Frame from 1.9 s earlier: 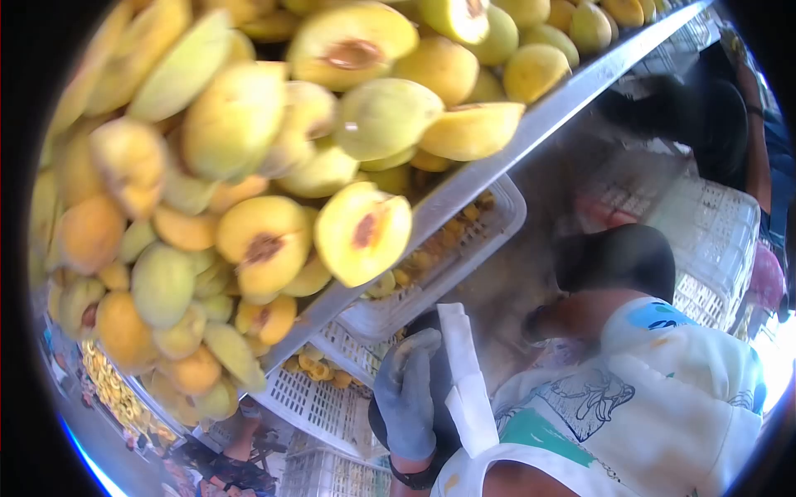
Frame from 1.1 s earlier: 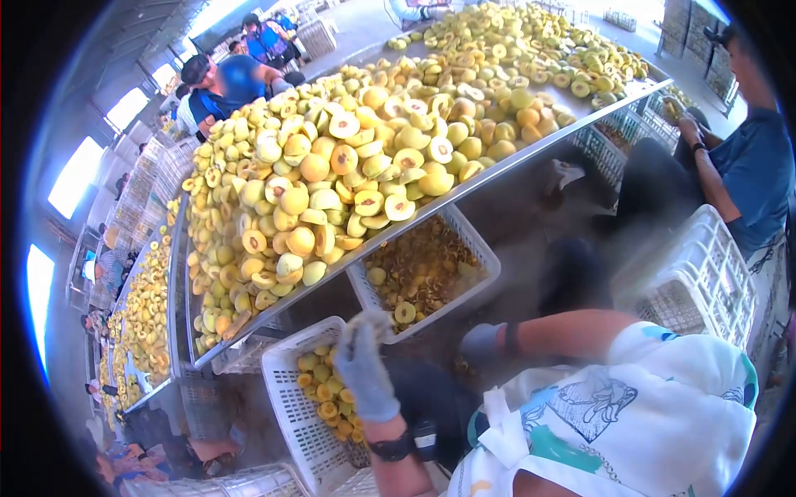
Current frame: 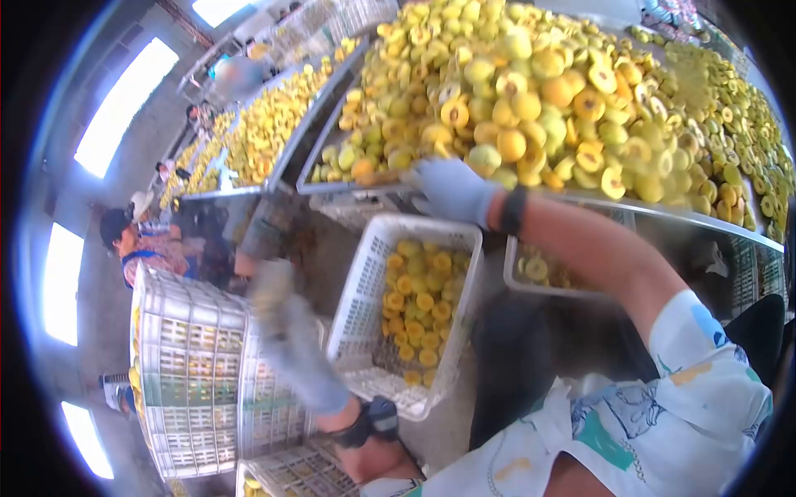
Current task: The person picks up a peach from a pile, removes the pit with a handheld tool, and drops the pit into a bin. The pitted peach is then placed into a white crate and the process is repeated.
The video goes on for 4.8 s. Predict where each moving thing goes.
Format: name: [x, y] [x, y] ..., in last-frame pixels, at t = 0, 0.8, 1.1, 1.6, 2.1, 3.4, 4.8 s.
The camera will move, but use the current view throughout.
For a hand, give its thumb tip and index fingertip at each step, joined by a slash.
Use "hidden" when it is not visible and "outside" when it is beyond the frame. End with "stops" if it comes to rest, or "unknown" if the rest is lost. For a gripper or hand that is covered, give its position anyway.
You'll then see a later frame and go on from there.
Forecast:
wooden-handled pitting tool: hidden [465, 169] [639, 247] [644, 260] [613, 273] [640, 310] [636, 268]
left hand: [296, 313]/[284, 290] [496, 272]/[499, 260] [539, 268]/[541, 261] [572, 212]/[568, 216] [620, 171]/[604, 171] [496, 208]/[506, 203] [598, 222]/[602, 216]
right hand: [417, 197]/[414, 186] [491, 179]/[487, 171] [651, 265]/[634, 242] [658, 281]/[641, 263] [610, 304]/[599, 284] [634, 345]/[617, 335] [638, 291]/[641, 268]

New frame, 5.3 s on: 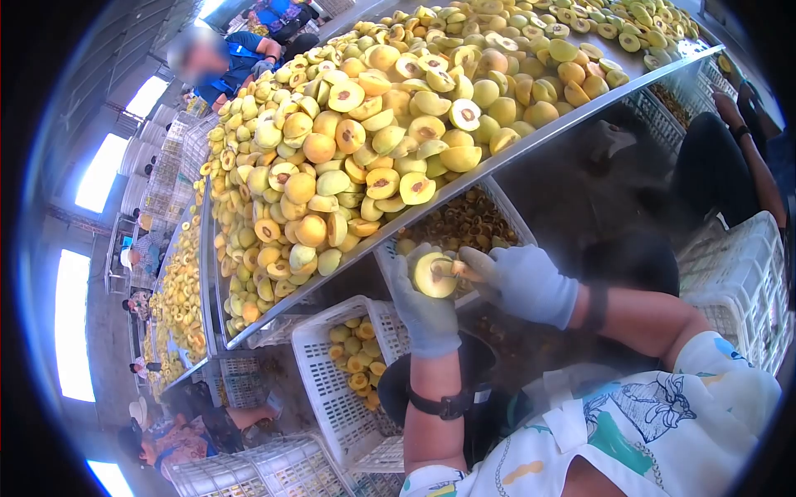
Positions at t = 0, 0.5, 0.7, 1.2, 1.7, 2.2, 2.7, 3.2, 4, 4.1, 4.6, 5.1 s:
wooden-handled pitting tool: [461, 270] [458, 283] [463, 284] [468, 285] [470, 285] [467, 288] [470, 298] [503, 245] hidden hidden hidden [430, 282]
yellow peach half: [433, 275] [435, 270] [440, 268] [448, 265] [454, 265] [453, 269] [452, 274] [316, 331] hidden hidden hidden hidden
yellow peach half: [405, 247] [405, 247] [405, 247] [405, 247] [405, 247] [405, 247] [405, 247] [405, 247] hidden hidden hidden [413, 298]
left hand: [436, 260]/[424, 247] [421, 252]/[430, 251] [408, 249]/[432, 245] [416, 247]/[438, 246] [427, 243]/[450, 243] [426, 246]/[444, 245] [425, 248]/[439, 247] [304, 317]/[315, 308] [395, 351]/[388, 347] [393, 351]/[387, 346] [394, 352]/[387, 348] [359, 343]/[362, 338]
right hand: [480, 288]/[472, 254] [472, 306]/[476, 285] [473, 308]/[479, 289] [476, 308]/[474, 296] [481, 310]/[479, 299] [477, 312]/[475, 301] [478, 323]/[474, 322] [514, 267]/[518, 261] [414, 244]/[419, 236] [413, 242]/[418, 233] [413, 254]/[414, 244] [436, 298]/[421, 285]

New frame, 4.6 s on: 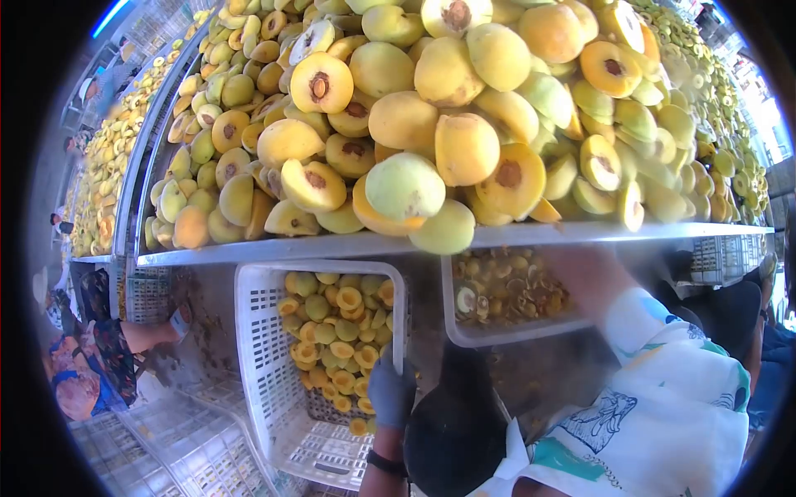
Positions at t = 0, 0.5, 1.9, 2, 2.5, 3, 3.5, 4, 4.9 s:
wooden-handled pitting tool: hidden [580, 331] [672, 338] [668, 338] [669, 347] [656, 346] [677, 357] [688, 371] [601, 331]
yellow peach half: hidden [581, 367] [698, 355] [695, 355] [701, 349] [696, 344] [704, 347] [708, 360] hidden
left hand: [407, 362]/[392, 348] [410, 370]/[403, 356] [675, 312]/[671, 301] [673, 311]/[669, 302] [683, 311]/[674, 292] [674, 307]/[667, 298] [684, 316]/[673, 302] [691, 317]/[682, 312] [507, 299]/[499, 273]
right hand: [471, 234]/[471, 220] [578, 356]/[562, 328] [667, 362]/[676, 332] [663, 362]/[671, 339] [666, 374]/[657, 359] [658, 371]/[638, 354] [674, 382]/[657, 386] [683, 382]/[674, 397] [608, 348]/[609, 334]

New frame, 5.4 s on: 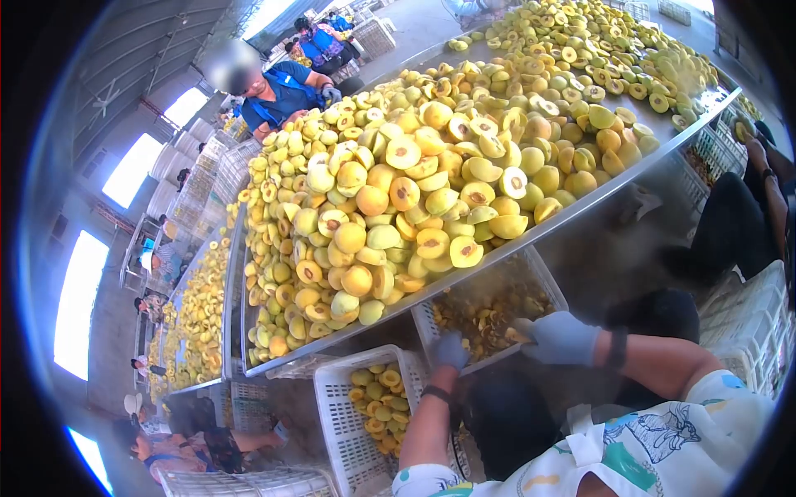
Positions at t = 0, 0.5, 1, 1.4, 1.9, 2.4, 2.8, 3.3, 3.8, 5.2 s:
wooden-handled pitting tool: [516, 334] [517, 323] [515, 329] [513, 334] [512, 341] [513, 349] [514, 336] [527, 319] [521, 321] [568, 257]
yellow peach half: [461, 338] [472, 341] [497, 327] [499, 332] [508, 329] [515, 327] [509, 314] [412, 347] hidden hidden
left hand: [464, 343]/[459, 340] [457, 321]/[458, 304] [452, 316]/[480, 299] [456, 319]/[476, 305] [471, 311]/[495, 311] [478, 304]/[503, 305] [461, 304]/[485, 296] [385, 334]/[401, 324] [451, 346]/[448, 336] [535, 300]/[523, 297]
right hand: [525, 347]/[524, 330] [527, 347]/[522, 322] [527, 346]/[530, 326] [525, 350]/[533, 337] [518, 366]/[525, 350] [516, 371]/[514, 362] [520, 361]/[517, 364] [526, 339]/[527, 340] [534, 333]/[535, 320] [567, 279]/[562, 263]

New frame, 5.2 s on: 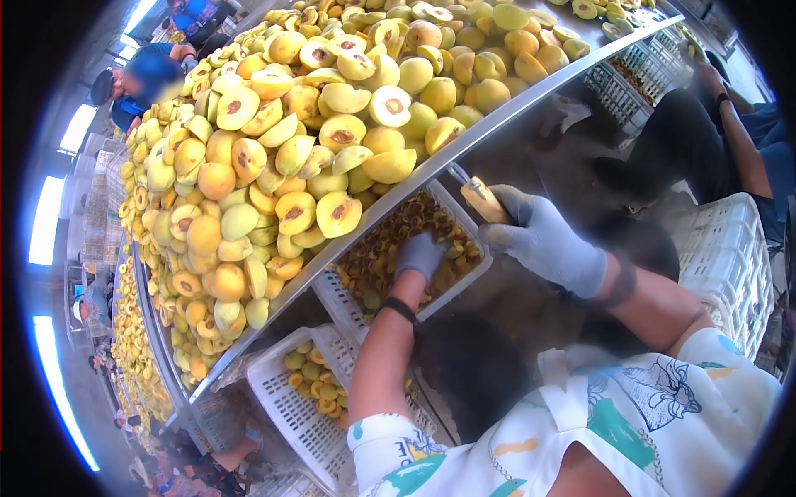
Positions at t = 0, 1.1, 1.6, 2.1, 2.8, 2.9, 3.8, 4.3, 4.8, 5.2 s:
wooden-handled pitting tool: [483, 200] [487, 201] [433, 277] [424, 302] [417, 316] [417, 318] [432, 342] [454, 270] [437, 296] [416, 328]
yellow peach half: hidden hidden [400, 300] [376, 303] [382, 312] [382, 309] [396, 310] hidden hidden hidden
small greenish peach half: [390, 429] [390, 429] [390, 429] [390, 429] [390, 429] [390, 429] [390, 429] [390, 429] [373, 413] [359, 399]
left hand: [449, 243]/[435, 240] [457, 253]/[447, 242] [390, 293]/[388, 274] [372, 300]/[347, 281] [329, 317]/[364, 293] [334, 315]/[367, 291] [349, 302]/[381, 294] [276, 366]/[276, 359] [379, 300]/[370, 292] [318, 305]/[354, 294]
right hand: [485, 234]/[475, 208] [490, 237]/[476, 212] [437, 312]/[427, 285] [445, 321]/[441, 293] [443, 336]/[446, 315] [441, 340]/[444, 319] [452, 372]/[444, 366] [471, 287]/[464, 269] [459, 305]/[454, 288] [440, 344]/[430, 317]

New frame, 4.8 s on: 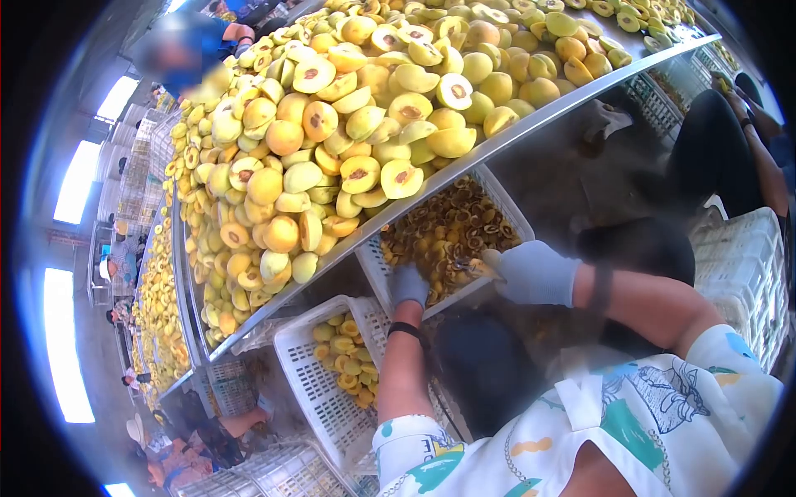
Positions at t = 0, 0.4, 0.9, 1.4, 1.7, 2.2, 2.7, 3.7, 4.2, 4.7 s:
wooden-handled pitting tool: [481, 267] [463, 287] [460, 285] [473, 273] [473, 286] [478, 295] [480, 291] [505, 295] hidden hidden
small greenish peach half: [412, 284] [405, 283] [438, 310] [473, 276] [467, 276] [475, 281] [462, 279] hidden hidden hidden
left hand: [419, 277]/[411, 269] [371, 259]/[406, 253] [368, 264]/[428, 262] [406, 248]/[438, 240] [427, 249]/[439, 243] [407, 250]/[447, 250] [407, 244]/[437, 255] [394, 429]/[386, 422] [428, 423]/[423, 426] [419, 422]/[417, 426]
right hand: [501, 277]/[498, 262] [483, 305]/[476, 279] [479, 310]/[467, 267] [494, 296]/[500, 272] [492, 311]/[494, 289] [495, 325]/[487, 310] [496, 322]/[493, 318] [517, 310]/[521, 302] [554, 364]/[558, 359] [538, 361]/[542, 356]

